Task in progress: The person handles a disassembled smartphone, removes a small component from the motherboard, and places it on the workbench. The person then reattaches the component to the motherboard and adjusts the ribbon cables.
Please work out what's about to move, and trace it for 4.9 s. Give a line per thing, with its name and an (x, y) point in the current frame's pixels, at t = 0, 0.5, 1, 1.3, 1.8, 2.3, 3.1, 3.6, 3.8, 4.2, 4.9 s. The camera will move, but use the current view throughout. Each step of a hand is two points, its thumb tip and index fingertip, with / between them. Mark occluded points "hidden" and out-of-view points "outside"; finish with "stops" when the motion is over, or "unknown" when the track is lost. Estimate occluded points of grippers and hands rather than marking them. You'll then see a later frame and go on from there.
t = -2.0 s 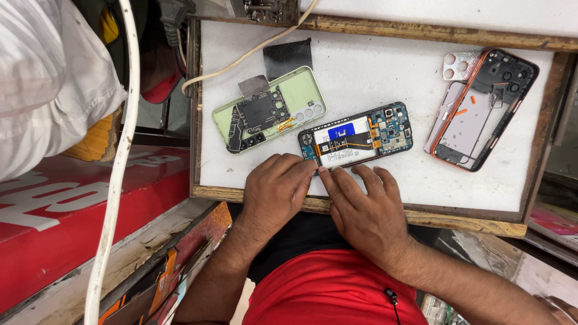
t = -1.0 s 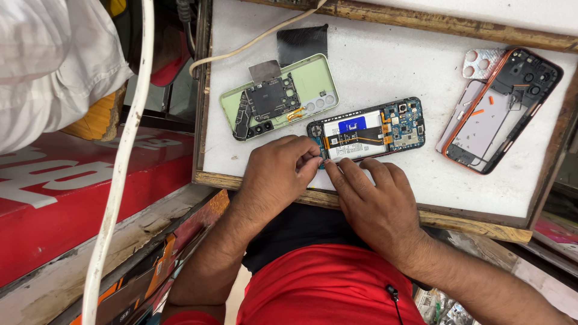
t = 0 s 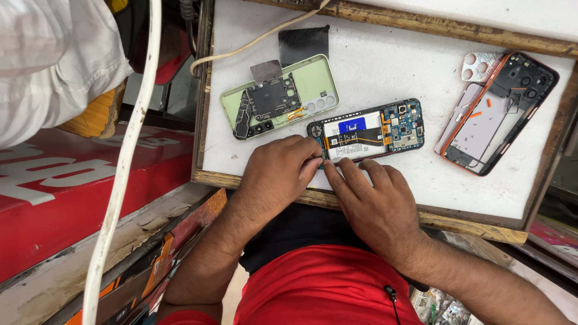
left hand: (321, 163)/(312, 157) (319, 161)/(310, 157) (320, 162)/(311, 156) (320, 161)/(312, 156) (317, 150)/(311, 142) (325, 132)/(318, 123) (321, 157)/(314, 152) (327, 165)/(309, 150) (323, 167)/(308, 153) stops
right hand: (340, 190)/(330, 162) (347, 192)/(333, 166) (346, 194)/(334, 167) (341, 202)/(336, 171) (339, 199)/(336, 179) (339, 178)/(333, 158) (335, 210)/(325, 187) (374, 194)/(375, 172) (382, 187)/(386, 163) (386, 186)/(384, 158) (385, 186)/(381, 158)

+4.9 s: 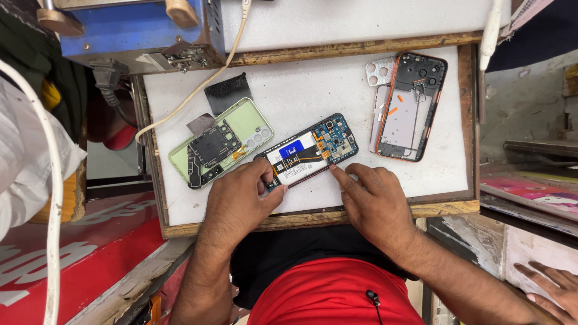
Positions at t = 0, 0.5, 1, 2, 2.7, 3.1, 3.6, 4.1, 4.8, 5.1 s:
opened smartphone with exposed battery and blue motherboard: (306, 153) (306, 153) (309, 151) (318, 148) (320, 139) (315, 145) (318, 143) (317, 134) (322, 135) (321, 132)
left hand: (286, 191)/(267, 184) (286, 189)/(267, 182) (288, 188)/(270, 181) (314, 183)/(281, 152) (307, 193)/(279, 138) (301, 191)/(284, 141) (300, 183)/(284, 136) (300, 173)/(298, 139) (305, 174)/(299, 167) (302, 180)/(297, 169)
right hand: (347, 190)/(333, 167) (342, 191)/(329, 167) (333, 198)/(325, 171) (343, 199)/(336, 177) (333, 207)/(317, 184) (327, 219)/(309, 198) (325, 216)/(312, 200) (319, 219)/(314, 204) (316, 233)/(322, 212) (315, 235)/(315, 207)

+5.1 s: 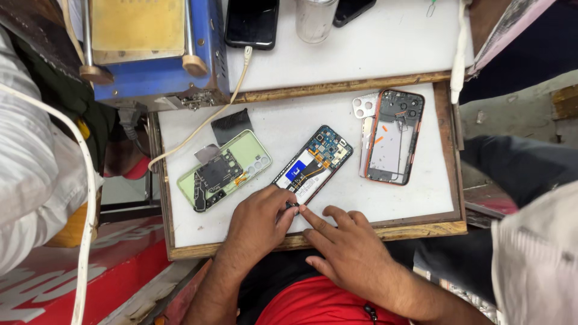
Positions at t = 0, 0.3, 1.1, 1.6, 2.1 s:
right hand: (310, 263)/(309, 235) (313, 254)/(303, 220) (339, 207)/(332, 186) (345, 200)/(333, 178) (339, 206)/(325, 183)

